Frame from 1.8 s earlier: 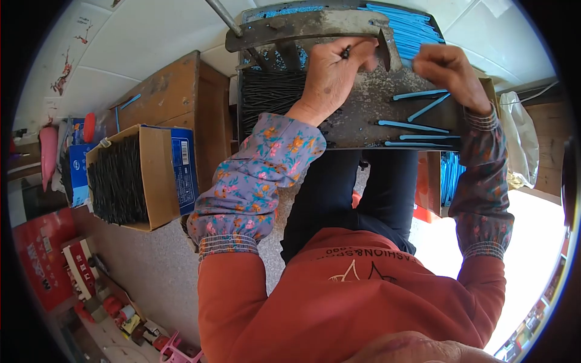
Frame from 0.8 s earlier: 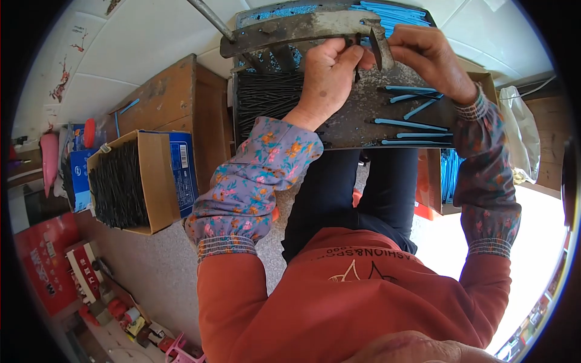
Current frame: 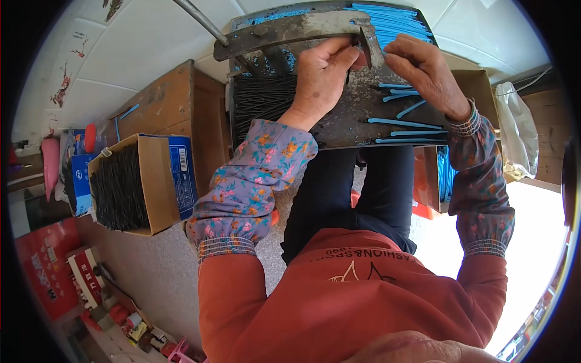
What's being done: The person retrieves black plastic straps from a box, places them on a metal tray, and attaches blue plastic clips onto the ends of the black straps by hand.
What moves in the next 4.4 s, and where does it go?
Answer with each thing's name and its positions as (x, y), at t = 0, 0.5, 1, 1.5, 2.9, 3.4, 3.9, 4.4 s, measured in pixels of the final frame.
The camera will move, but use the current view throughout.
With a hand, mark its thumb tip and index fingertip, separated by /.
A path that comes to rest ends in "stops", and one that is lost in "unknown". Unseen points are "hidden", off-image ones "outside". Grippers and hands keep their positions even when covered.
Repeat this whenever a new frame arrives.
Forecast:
bundle of black plastic straps: hidden hidden (291, 97) (282, 87) (331, 60) (326, 49) stops
bunch of blue strips with black straps: (407, 119) (407, 119) (402, 131) (410, 126) stops
left hand: (354, 53)/(362, 52) (356, 58)/(361, 52) (304, 124)/(289, 87) (291, 92)/(278, 83) (355, 64)/(358, 56) (352, 56)/(355, 49) stops
right hand: (389, 62)/(386, 57) (382, 54)/(382, 53) (409, 118)/(404, 112) (354, 128)/(342, 99) (397, 62)/(388, 51) (388, 64)/(385, 64) (392, 58)/(392, 54) (392, 67)/(392, 62)

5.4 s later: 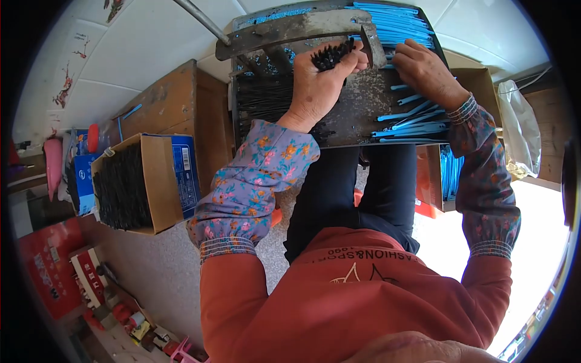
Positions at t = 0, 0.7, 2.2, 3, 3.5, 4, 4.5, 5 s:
blue plastic strip: hidden hidden hidden hidden hidden hidden (386, 50) (401, 56)
right hand: (398, 61)/(395, 56) (393, 61)/(393, 63) (376, 63)/(373, 56) (389, 55)/(382, 53) (387, 64)/(383, 56) (390, 63)/(386, 59) (386, 72)/(382, 67) (397, 58)/(397, 58)

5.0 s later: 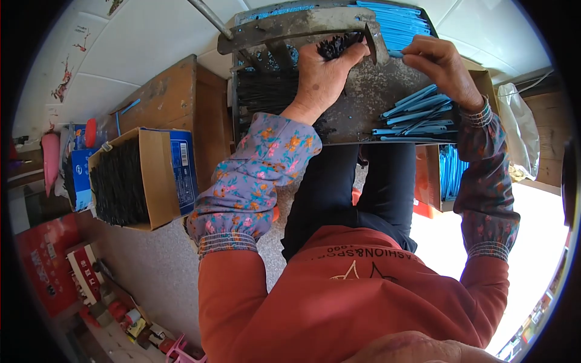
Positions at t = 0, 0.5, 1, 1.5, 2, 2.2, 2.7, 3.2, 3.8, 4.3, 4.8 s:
bundle of black plastic straps: (336, 47) (328, 47) (321, 46) (175, 61) (253, 48) (331, 50) (332, 45) (332, 46) (333, 49) (332, 53) (330, 45)
blue plastic strip: (404, 55) (414, 80) (410, 93) (394, 95) (414, 91) (430, 97) (407, 54) (389, 44) hidden hidden hidden
left hand: (358, 53)/(359, 52) (357, 48)/(362, 42) (344, 49)/(352, 44) (169, 52)/(173, 51) (293, 28)/(323, 25) (353, 46)/(364, 44) (358, 47)/(358, 42) (356, 48)/(357, 43) (358, 48)/(363, 47) (362, 50)/(367, 45) (355, 47)/(358, 42)
right hand: (400, 57)/(400, 58) (393, 83)/(390, 75) (398, 100)/(393, 91) (386, 101)/(381, 94) (408, 94)/(405, 87) (421, 97)/(418, 89) (386, 59)/(381, 54) (380, 48)/(374, 48) (397, 54)/(395, 56) (397, 58)/(396, 53) (385, 61)/(384, 59)

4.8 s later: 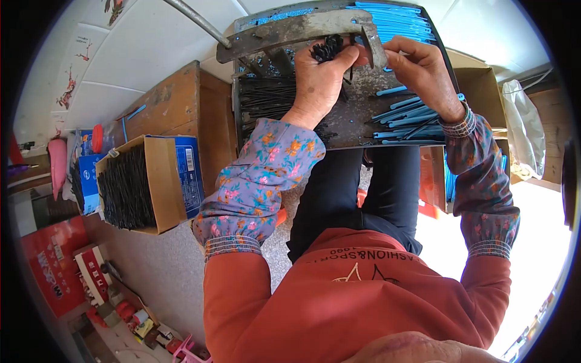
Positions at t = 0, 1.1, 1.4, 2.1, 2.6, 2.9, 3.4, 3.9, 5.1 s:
bundle of black plastic straps: (327, 50) (337, 52) (333, 51) (332, 53) (329, 50) (340, 52) (331, 49) stops
right hand: (383, 64)/(383, 61) (412, 65)/(411, 66) (415, 46)/(411, 40) (403, 46)/(398, 40) (382, 49)/(382, 50) (402, 52)/(401, 48) (390, 59)/(385, 55) (402, 59)/(398, 57) (384, 55)/(377, 54)

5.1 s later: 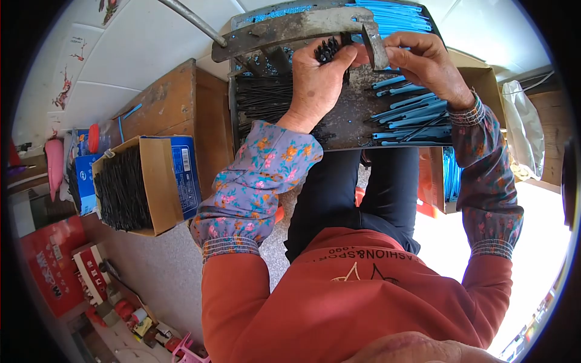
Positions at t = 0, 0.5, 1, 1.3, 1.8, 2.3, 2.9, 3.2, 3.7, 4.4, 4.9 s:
right hand: (385, 54)/(378, 53) (406, 69)/(407, 67) (395, 52)/(394, 48) (381, 50)/(377, 50) (399, 44)/(399, 44) (383, 49)/(380, 50) (401, 42)/(402, 38) (405, 47)/(405, 42) (401, 44)/(396, 37) (386, 50)/(384, 50) (383, 53)/(383, 53)

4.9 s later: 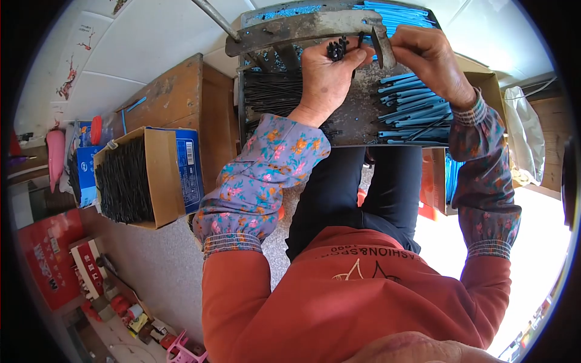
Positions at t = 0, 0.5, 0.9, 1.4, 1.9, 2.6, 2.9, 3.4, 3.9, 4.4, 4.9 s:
left hand: (364, 56)/(365, 47) (370, 53)/(369, 51) (365, 51)/(370, 50) (365, 51)/(367, 49) (375, 55)/(375, 51) (369, 51)/(369, 50) (367, 52)/(368, 53) (366, 52)/(371, 50) (366, 51)/(369, 51) (370, 54)/(376, 55) (367, 56)/(371, 51)
right hand: (390, 54)/(391, 54) (385, 50)/(383, 44) (395, 61)/(390, 58) (406, 48)/(404, 46) (416, 50)/(415, 47) (393, 51)/(392, 47) (407, 53)/(406, 53) (400, 53)/(402, 51) (409, 54)/(409, 56) (405, 47)/(405, 44) (388, 54)/(387, 56)

